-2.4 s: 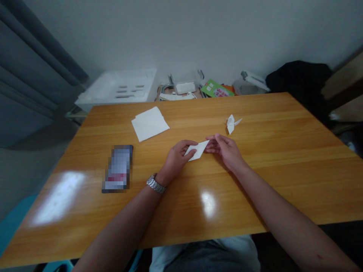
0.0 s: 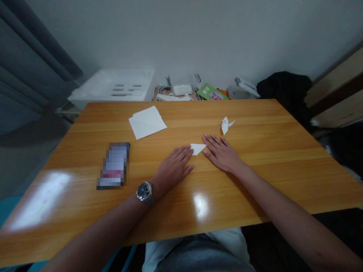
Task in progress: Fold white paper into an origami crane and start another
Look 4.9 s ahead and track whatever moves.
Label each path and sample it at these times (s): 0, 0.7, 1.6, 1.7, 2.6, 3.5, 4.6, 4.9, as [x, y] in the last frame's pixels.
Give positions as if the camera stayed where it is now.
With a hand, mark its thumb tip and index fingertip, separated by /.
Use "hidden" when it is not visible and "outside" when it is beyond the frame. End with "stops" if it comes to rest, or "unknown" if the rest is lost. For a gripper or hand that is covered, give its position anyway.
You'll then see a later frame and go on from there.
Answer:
left hand: [193, 166]/[194, 151] [193, 166]/[194, 151] [178, 172]/[182, 157] [177, 170]/[181, 158] [192, 169]/[192, 155] [192, 168]/[193, 154] [187, 166]/[191, 152] [185, 167]/[189, 153]
right hand: [204, 152]/[201, 138] [195, 160]/[191, 144] [194, 161]/[192, 145] unknown

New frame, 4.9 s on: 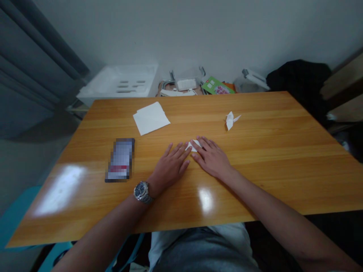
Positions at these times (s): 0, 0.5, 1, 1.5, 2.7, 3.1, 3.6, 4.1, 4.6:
left hand: [188, 162]/[193, 148] [191, 163]/[193, 148] [190, 162]/[193, 148] [182, 160]/[185, 151] unknown
right hand: [193, 155]/[192, 142] [191, 157]/[191, 141] [192, 155]/[191, 142] [192, 155]/[191, 140] [205, 147]/[206, 134] [213, 140]/[209, 128] [200, 149]/[194, 147] stops

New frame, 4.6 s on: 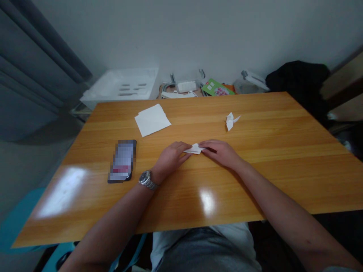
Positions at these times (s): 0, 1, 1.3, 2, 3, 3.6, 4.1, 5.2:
right hand: [203, 150]/[197, 148] [203, 149]/[200, 147] [202, 150]/[198, 146] [198, 154]/[193, 151] [199, 152]/[200, 153] [199, 158]/[198, 158] [199, 163]/[197, 159] [198, 161]/[198, 162]

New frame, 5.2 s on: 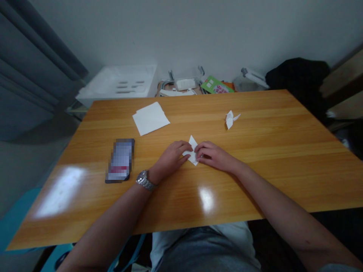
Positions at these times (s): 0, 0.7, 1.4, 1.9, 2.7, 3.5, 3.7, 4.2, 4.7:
partly folded white origami paper: [193, 152] [195, 152] [195, 152] [195, 151] [194, 146] stops
left hand: [190, 156]/[193, 152] [192, 158]/[193, 151] [191, 154]/[193, 151] [191, 148]/[190, 149] [189, 146]/[190, 142] [189, 141]/[188, 136] [189, 139]/[191, 133] [189, 142]/[191, 136] [188, 148]/[190, 137]
right hand: [197, 160]/[198, 161] [200, 150]/[200, 153] [200, 152]/[196, 152] [198, 146]/[201, 151] [197, 146]/[199, 146] [196, 147]/[198, 146] [196, 148]/[200, 146] [196, 149]/[198, 146] [194, 151]/[195, 148]

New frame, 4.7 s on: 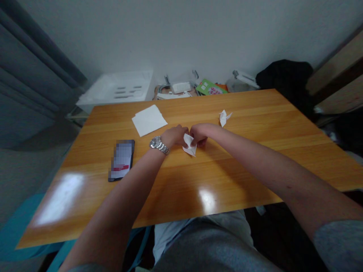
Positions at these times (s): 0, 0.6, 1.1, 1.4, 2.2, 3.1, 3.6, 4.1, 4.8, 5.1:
left hand: [186, 147]/[187, 136] [187, 146]/[188, 135] [188, 144]/[185, 140] [186, 144]/[184, 141] [189, 140]/[188, 139] [193, 142]/[193, 143] [191, 145]/[192, 142] [193, 148]/[196, 143] stops
right hand: [192, 149]/[192, 147] [194, 152]/[192, 148] [194, 145]/[197, 144] [198, 145]/[195, 144] [196, 141]/[192, 140] [198, 140]/[194, 140] [198, 142]/[193, 141] [198, 144]/[193, 143] stops

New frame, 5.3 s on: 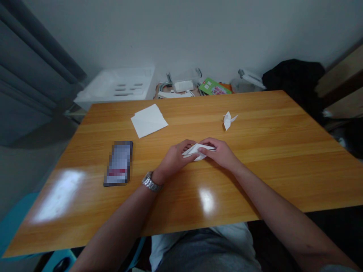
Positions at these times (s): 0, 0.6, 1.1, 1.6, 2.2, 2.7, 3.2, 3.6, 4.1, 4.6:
left hand: [198, 155]/[197, 145] [195, 148]/[194, 146] [196, 147]/[194, 148] [194, 146]/[192, 148] [196, 148]/[193, 151] [197, 149]/[195, 152] [196, 148]/[194, 151] [196, 151]/[194, 142] stops
right hand: [199, 149]/[199, 147] [200, 148]/[199, 146] [199, 149]/[198, 148] [200, 148]/[198, 147] [202, 145]/[201, 146] [201, 148]/[198, 148] [201, 145]/[200, 147] [205, 141]/[204, 143] [201, 149]/[200, 151] [200, 149]/[202, 154]

